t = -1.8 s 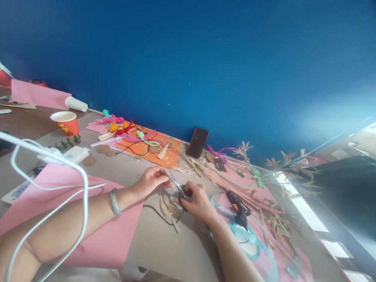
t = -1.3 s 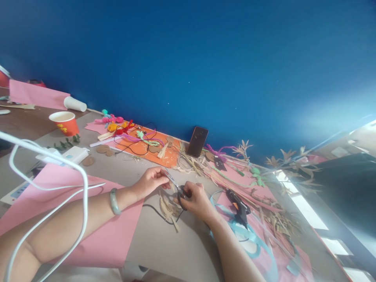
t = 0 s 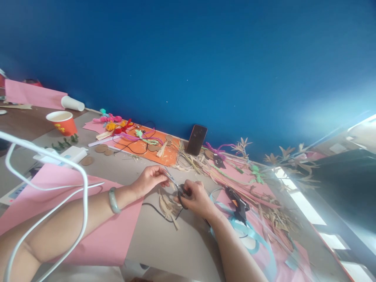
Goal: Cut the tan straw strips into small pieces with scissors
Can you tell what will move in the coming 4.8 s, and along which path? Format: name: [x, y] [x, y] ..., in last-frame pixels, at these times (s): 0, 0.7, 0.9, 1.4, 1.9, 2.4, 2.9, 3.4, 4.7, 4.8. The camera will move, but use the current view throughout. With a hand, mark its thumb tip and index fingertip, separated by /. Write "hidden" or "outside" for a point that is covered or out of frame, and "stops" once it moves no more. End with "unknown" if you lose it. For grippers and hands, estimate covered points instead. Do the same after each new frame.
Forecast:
black-handled scissors: [177, 186] [182, 185] [190, 177] [197, 179] [200, 170] [214, 150] [206, 147] [216, 147] [217, 156] [214, 154]
left hand: [170, 177]/[169, 177] [170, 176]/[167, 177] [170, 175]/[166, 176] [172, 194]/[175, 195] [173, 202]/[179, 197] [170, 200]/[173, 200] [171, 199]/[172, 200] [170, 198]/[171, 200] [170, 196]/[173, 185] [170, 196]/[173, 186]
right hand: [178, 196]/[189, 195] [181, 192]/[194, 194] [184, 183]/[196, 188] [192, 178]/[195, 187] [197, 177]/[200, 183] [213, 155]/[214, 155] [207, 156]/[207, 154] [209, 153]/[213, 155] [219, 165]/[221, 166] [216, 162]/[217, 163]

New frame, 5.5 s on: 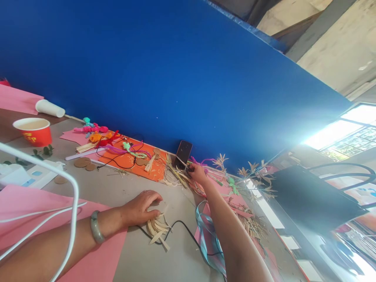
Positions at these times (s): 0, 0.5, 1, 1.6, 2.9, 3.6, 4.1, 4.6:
black-handled scissors: [187, 166] [187, 163] [179, 161] [187, 162] [183, 164] [183, 165] [186, 163] [191, 175]
tan straw strip: hidden hidden hidden hidden hidden hidden [184, 173] [189, 184]
left hand: [159, 212]/[161, 204] [157, 211]/[160, 204] [156, 211]/[160, 204] [157, 219]/[160, 219] [159, 223]/[159, 222] [157, 223]/[159, 222] [155, 222]/[163, 214] [155, 218]/[158, 216]
right hand: [191, 172]/[191, 171] [184, 172]/[184, 172] [180, 169]/[181, 169] [186, 169]/[187, 170] [184, 170]/[185, 171] [183, 170]/[185, 171] [185, 170]/[188, 170] [190, 183]/[194, 184]

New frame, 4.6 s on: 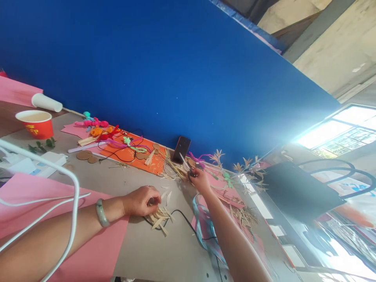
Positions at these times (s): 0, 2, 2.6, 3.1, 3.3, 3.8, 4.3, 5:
black-handled scissors: [189, 168] [165, 196] [169, 178] [173, 185] [169, 184] [169, 187] [175, 181] [180, 179]
tan straw strip: [187, 177] [159, 190] [161, 183] [164, 190] stops
left hand: [155, 207]/[158, 205] [154, 191]/[159, 191] [152, 190]/[157, 188] [161, 191]/[162, 190] [161, 189]/[160, 190] [161, 190]/[159, 190] [160, 187]/[157, 187] [159, 184]/[156, 183]
right hand: [189, 176]/[192, 177] [164, 206]/[169, 205] [172, 183]/[174, 183] [166, 190]/[173, 192] [163, 191]/[169, 191] [163, 193]/[169, 194] [172, 187]/[179, 193] [179, 186]/[182, 190]

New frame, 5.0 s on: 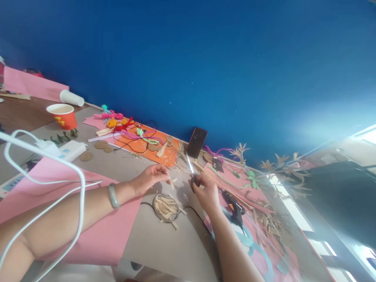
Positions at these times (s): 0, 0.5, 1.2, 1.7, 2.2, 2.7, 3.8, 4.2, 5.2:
black-handled scissors: [193, 174] [190, 177] [187, 181] [185, 183] [179, 185] [180, 187] [185, 184] [186, 183] [181, 183]
tan straw strip: [171, 182] [171, 178] [174, 183] [175, 185] [170, 175] [170, 176] [168, 173] [168, 171] [165, 167]
left hand: [169, 177]/[166, 176] [169, 172]/[166, 173] [172, 178]/[166, 178] [176, 187]/[173, 188] [169, 177]/[167, 176] [169, 178]/[168, 175] [168, 175]/[169, 177] [166, 175]/[163, 177] [168, 170]/[164, 170]
right hand: [191, 181]/[195, 185] [186, 184]/[189, 186] [177, 189]/[184, 188] [175, 189]/[182, 189] [178, 199]/[186, 193] [180, 198]/[188, 196] [182, 192]/[193, 193] [182, 189]/[191, 190] [179, 191]/[188, 191]

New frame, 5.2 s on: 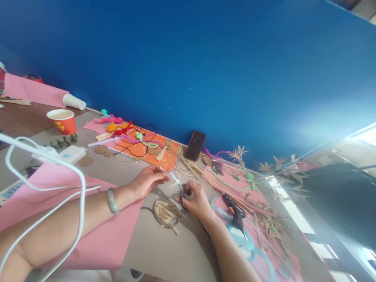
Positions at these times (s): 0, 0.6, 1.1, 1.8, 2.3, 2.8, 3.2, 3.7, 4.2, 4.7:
tan straw strip: [164, 171] [162, 171] [162, 173] [164, 172] [166, 174] [168, 186] [168, 187] [169, 187] [168, 185] [167, 181]
left hand: [168, 174]/[164, 174] [167, 175]/[164, 172] [167, 177]/[164, 173] [167, 174]/[165, 175] [167, 173]/[165, 177] [167, 181]/[171, 186] [167, 181]/[170, 188] [170, 180]/[170, 188] [169, 179]/[165, 181] [169, 181]/[161, 180]

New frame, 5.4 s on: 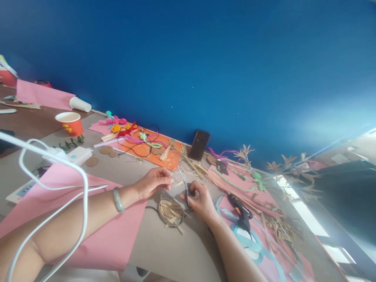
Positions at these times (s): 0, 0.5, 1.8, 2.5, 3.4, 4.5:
black-handled scissors: [186, 186] [182, 187] [181, 188] [197, 179] [192, 179] [192, 179]
left hand: [172, 180]/[168, 179] [172, 176]/[169, 174] [174, 178]/[171, 178] [171, 171]/[166, 173] [174, 195]/[180, 194] [178, 186]/[177, 188]
right hand: [183, 192]/[192, 196] [181, 196]/[189, 197] [180, 195]/[191, 199] [192, 184]/[193, 189] [190, 184]/[194, 187] [181, 187]/[187, 185]

